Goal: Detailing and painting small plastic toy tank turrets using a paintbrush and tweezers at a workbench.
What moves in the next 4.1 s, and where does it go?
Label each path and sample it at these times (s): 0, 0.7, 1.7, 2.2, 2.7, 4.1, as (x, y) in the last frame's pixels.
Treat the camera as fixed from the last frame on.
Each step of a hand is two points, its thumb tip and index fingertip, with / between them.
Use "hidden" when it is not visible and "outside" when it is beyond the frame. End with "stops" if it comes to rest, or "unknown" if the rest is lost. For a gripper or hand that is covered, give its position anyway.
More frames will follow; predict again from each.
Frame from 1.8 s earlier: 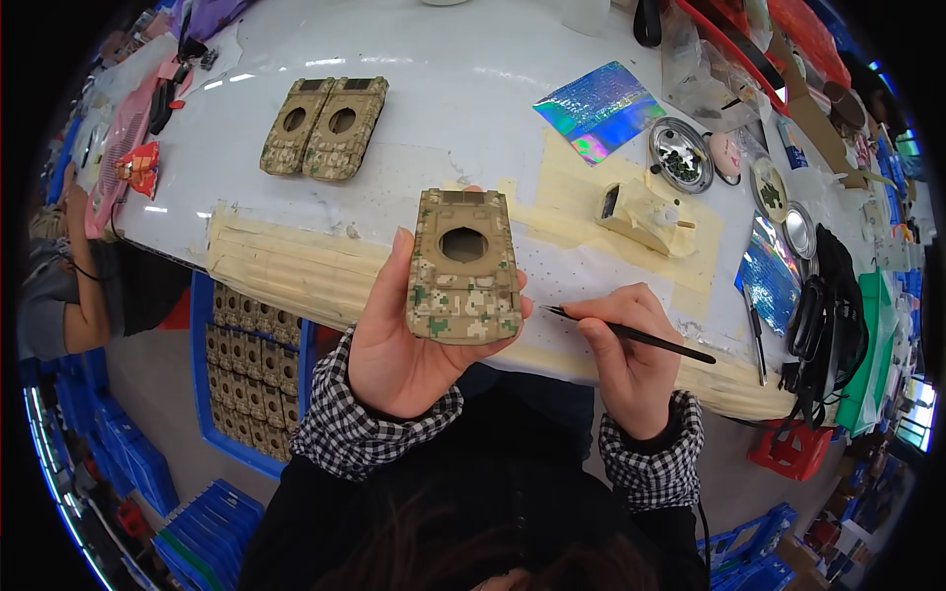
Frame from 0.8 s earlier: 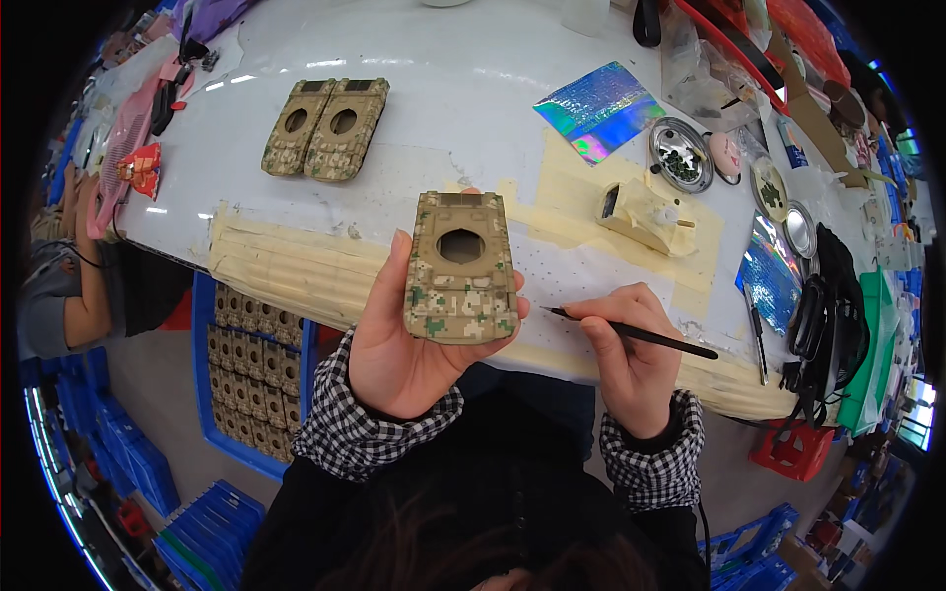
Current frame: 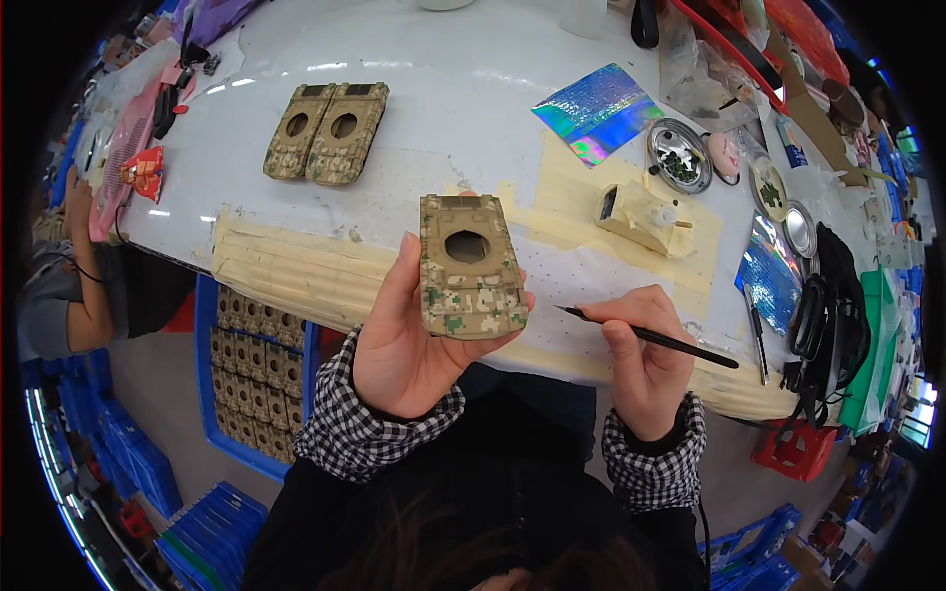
camouflage toy tank hull: (470, 266) (531, 297) stops
black tweezers: (646, 335) (679, 394) (673, 390) (670, 389) (670, 390) hidden
left hand: (392, 241)/(487, 223) (484, 275)/(514, 231) stops
right hand: (596, 323)/(594, 309) (604, 388)/(603, 352) (592, 380)/(599, 346) stops

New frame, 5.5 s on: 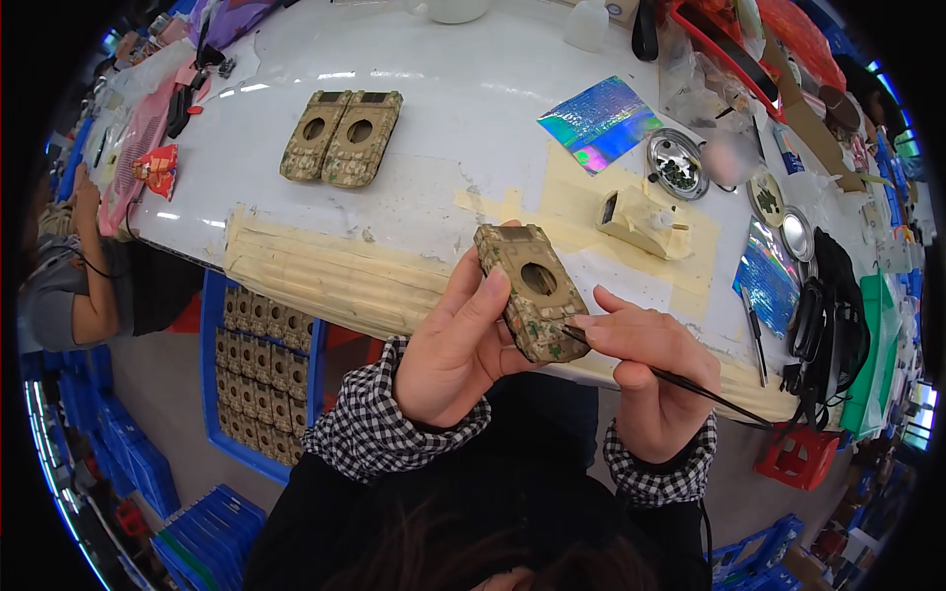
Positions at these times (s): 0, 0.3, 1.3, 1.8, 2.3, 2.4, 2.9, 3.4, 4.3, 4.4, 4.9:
camouflage toy tank hull: (535, 293) (534, 293) (557, 312) (577, 316) (574, 318) (575, 319) (582, 326) (585, 331) (561, 321) (548, 314) (443, 281)
black tweezers: (667, 377) (670, 378) (636, 380) (724, 308) (727, 294) (750, 324) (712, 375) (694, 365) (744, 307) (736, 289) (721, 334)
thin wooden glue applicator stick: (678, 226) (678, 226) (678, 226) (678, 226) (690, 229) (720, 242) (668, 347) (638, 339) (713, 242) (703, 228) (670, 226)
left hand: (491, 268)/(521, 233) (489, 269)/(524, 240) (521, 283)/(567, 284) (517, 280)/(589, 291) (519, 280)/(587, 289) (519, 281)/(588, 290) (529, 286)/(596, 299) (540, 296)/(602, 306) (501, 280)/(578, 288) (485, 274)/(568, 279) (379, 254)/(475, 237)
right hand: (599, 376)/(601, 337) (624, 386)/(612, 336) (578, 375)/(606, 353) (710, 256)/(718, 238) (709, 242)/(720, 233) (737, 261)/(747, 250) (664, 346)/(676, 323) (649, 333)/(653, 318) (734, 251)/(736, 246) (723, 236)/(729, 232) (731, 332)/(725, 249)

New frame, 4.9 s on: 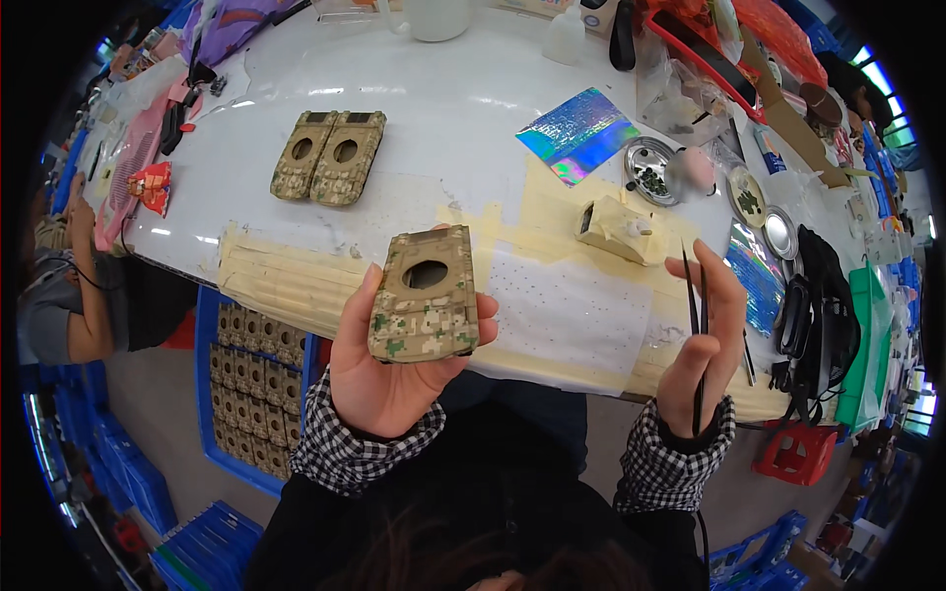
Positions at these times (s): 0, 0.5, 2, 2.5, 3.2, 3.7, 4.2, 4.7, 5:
camouflage toy tank hull: (426, 294) (462, 300) (478, 308) stops
black tweezers: (698, 334) (636, 356) hidden hidden (686, 369) stops
left hand: (365, 270)/(455, 251) (396, 269)/(490, 259) (417, 270)/(509, 264) (416, 270)/(509, 263) (418, 269)/(504, 255) (418, 269)/(504, 256) (412, 270)/(511, 267) stops
right hand: (705, 331)/(700, 251) (592, 356)/(596, 335) unknown

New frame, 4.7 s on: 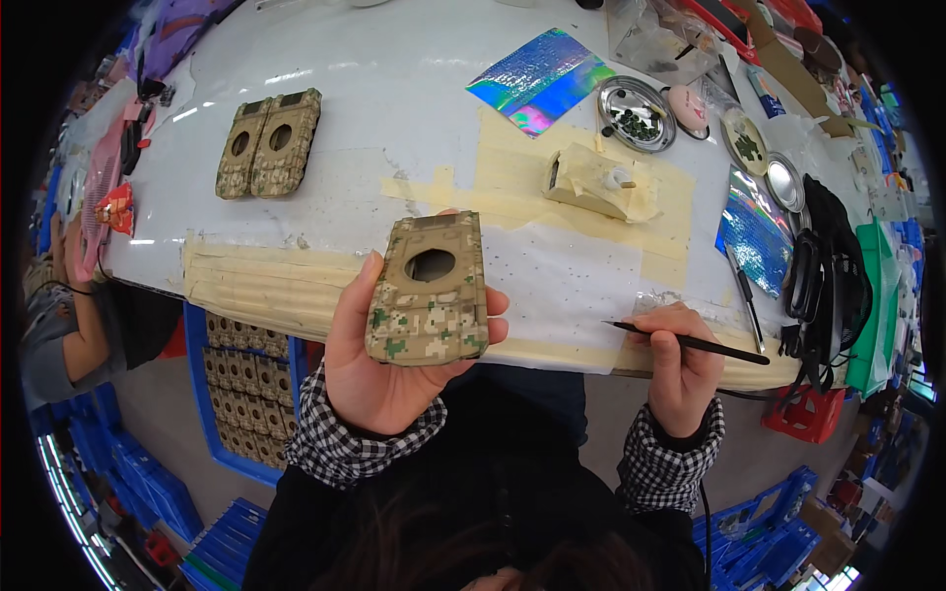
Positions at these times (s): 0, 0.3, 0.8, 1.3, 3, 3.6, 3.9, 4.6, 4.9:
camouflage toy tank hull: (430, 288) (432, 288) (495, 288) (509, 303) stops
black tweezers: (686, 341) (693, 339) (711, 372) (671, 345) hidden (646, 356) (655, 349) (678, 330) (733, 265)
left hand: (354, 255)/(467, 241) (358, 255)/(470, 241) (417, 258)/(505, 250) (440, 271)/(526, 269) (441, 265)/(517, 260) (441, 264)/(520, 261) (440, 265)/(521, 262) (438, 264)/(520, 261) (432, 260)/(518, 262)
right hand: (650, 328)/(642, 321) (666, 325)/(651, 322) (671, 396)/(647, 346) (564, 357)/(556, 325) unknown

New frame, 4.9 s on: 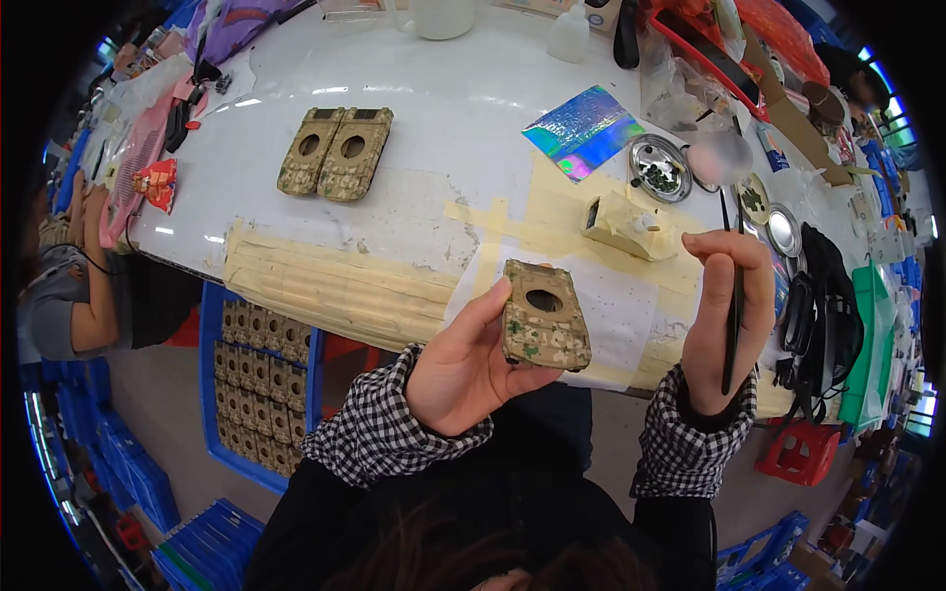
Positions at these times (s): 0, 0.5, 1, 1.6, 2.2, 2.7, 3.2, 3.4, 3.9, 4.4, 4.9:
black tweezers: (735, 293) (699, 315) (684, 376) (666, 384) (667, 376) (671, 368) (671, 368) (671, 368) (662, 393) (715, 360) (690, 287)
right hand: (717, 251)/(704, 236) (713, 355)/(690, 234) (610, 373)/(616, 321) (585, 368)/(585, 329) (585, 358)/(585, 323) (589, 354)/(586, 322) unknown

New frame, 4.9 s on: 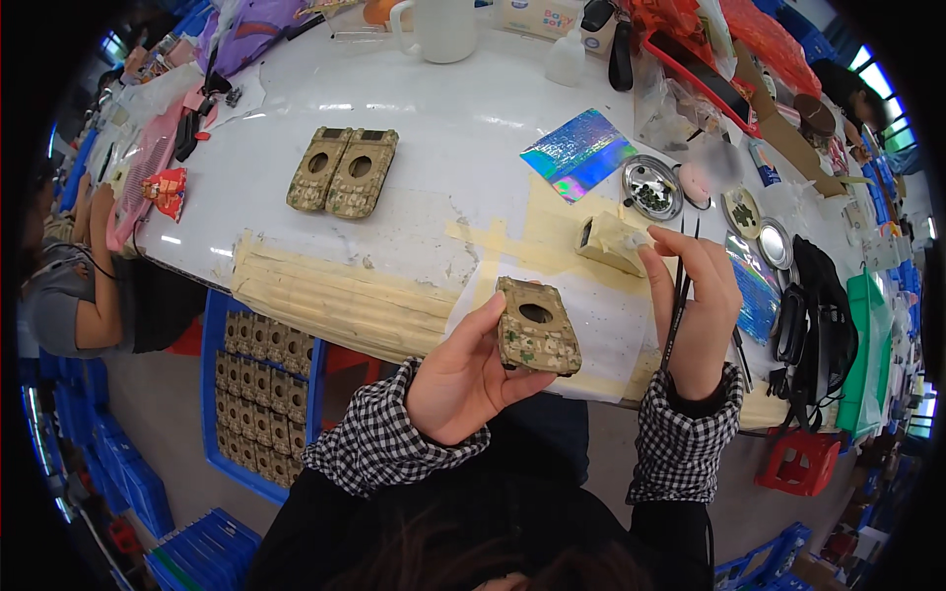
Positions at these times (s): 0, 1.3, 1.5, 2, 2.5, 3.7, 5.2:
black tweezers: (678, 300) (692, 296) (687, 353) (646, 350) (671, 339) (704, 318) (682, 393)
thin wooden glue applicator stick: (645, 245) (655, 241) (631, 322) (586, 333) (611, 321) (654, 266) (634, 248)
left hand: (485, 292)/(547, 301) (481, 294)/(545, 300) (481, 293)/(545, 300) (484, 292)/(550, 302) (483, 290)/(547, 301) (480, 293)/(545, 301) (461, 284)/(517, 273)
right hand: (652, 254)/(667, 235) (666, 254)/(678, 244) (632, 317)/(649, 302) (595, 328)/(601, 320) (630, 315)/(627, 308) (671, 269)/(670, 269) (647, 377)/(657, 371)

